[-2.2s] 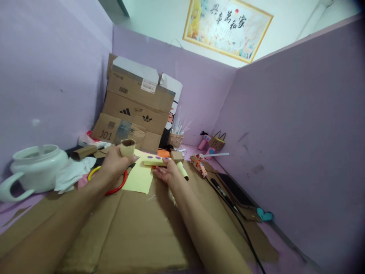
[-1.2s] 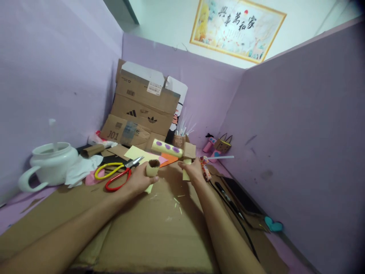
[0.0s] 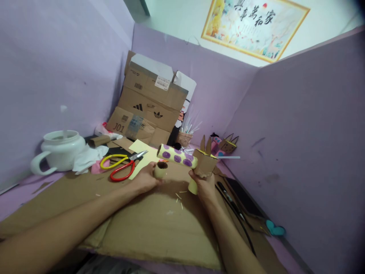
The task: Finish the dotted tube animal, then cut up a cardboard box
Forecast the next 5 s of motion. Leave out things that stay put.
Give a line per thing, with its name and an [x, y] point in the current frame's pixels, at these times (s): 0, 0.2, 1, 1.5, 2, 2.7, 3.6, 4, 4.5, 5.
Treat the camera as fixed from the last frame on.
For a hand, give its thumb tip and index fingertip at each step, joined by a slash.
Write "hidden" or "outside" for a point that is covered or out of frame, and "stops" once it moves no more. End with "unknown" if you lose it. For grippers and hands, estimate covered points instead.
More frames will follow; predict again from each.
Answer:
left hand: [164, 181]/[163, 168] [160, 181]/[164, 165] [151, 164]/[156, 148] [165, 158]/[164, 149] [166, 157]/[164, 147] [166, 155]/[167, 148] [166, 158]/[168, 153] stops
right hand: [189, 171]/[196, 163] [191, 170]/[198, 163] [192, 175]/[200, 169] [192, 179]/[204, 163] [192, 181]/[198, 169] [194, 182]/[198, 173] [195, 182]/[197, 173] [194, 183]/[195, 176] stops

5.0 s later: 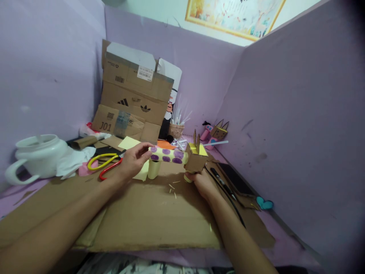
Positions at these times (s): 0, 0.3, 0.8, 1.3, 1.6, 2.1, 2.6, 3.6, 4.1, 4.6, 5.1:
left hand: [154, 152]/[155, 147] [155, 149]/[155, 148] [166, 155]/[169, 148] [166, 156]/[168, 151] stops

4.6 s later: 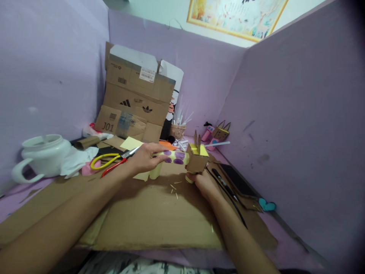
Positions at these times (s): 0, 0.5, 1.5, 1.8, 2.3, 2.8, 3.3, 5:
left hand: [168, 157]/[171, 152] [168, 157]/[170, 152] [168, 157]/[171, 152] [168, 157]/[170, 152] [168, 157]/[170, 152] [167, 157]/[170, 152] [168, 158]/[170, 152] [143, 177]/[152, 165]
right hand: [188, 174]/[187, 166] [188, 174]/[187, 166] [187, 174]/[187, 167] [187, 173]/[187, 167] [187, 173]/[187, 166] [187, 173]/[187, 166] [187, 173]/[187, 165] [187, 174]/[197, 156]

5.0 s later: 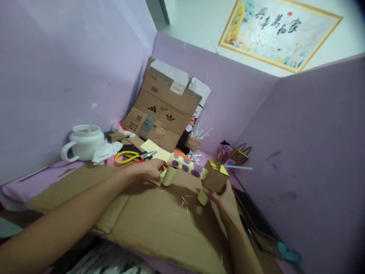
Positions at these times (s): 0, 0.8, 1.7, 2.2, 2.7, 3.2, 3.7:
short yellow paper-covered tube: [169, 176] [168, 175] [177, 173] stops
left hand: [160, 180]/[168, 171] [167, 173]/[177, 165] [166, 168]/[180, 168] [167, 168]/[181, 169] stops
right hand: [203, 189]/[215, 173] [207, 196]/[214, 175] [212, 188]/[214, 174] stops

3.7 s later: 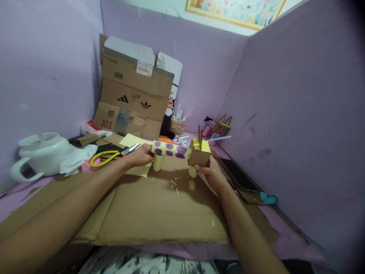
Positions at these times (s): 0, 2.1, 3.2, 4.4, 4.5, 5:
left hand: [149, 159]/[163, 158] [152, 160]/[164, 159] [154, 162]/[163, 160] [163, 153]/[157, 160] stops

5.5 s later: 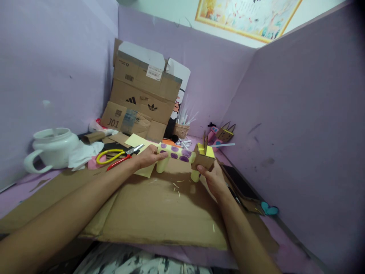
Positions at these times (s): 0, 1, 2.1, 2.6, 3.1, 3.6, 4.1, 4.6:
purple-dotted tube animal with cardboard head: [185, 155] [185, 156] [185, 156] [185, 156] [185, 156] [185, 156] [188, 153] [200, 146]
short yellow paper-covered tube: [162, 164] [162, 164] [162, 164] [162, 164] [162, 164] [162, 164] [165, 159] [174, 146]
left hand: [168, 155]/[159, 163] [168, 156]/[161, 162] [168, 156]/[164, 161] [168, 155]/[163, 161] [168, 156]/[163, 161] [168, 156]/[163, 161] [161, 147]/[167, 147] [158, 150]/[154, 149]
right hand: [198, 166]/[203, 155] [198, 166]/[203, 154] [198, 166]/[203, 152] [198, 166]/[203, 153] [198, 166]/[204, 151] [198, 166]/[204, 151] [201, 164]/[207, 151] [216, 157]/[207, 153]

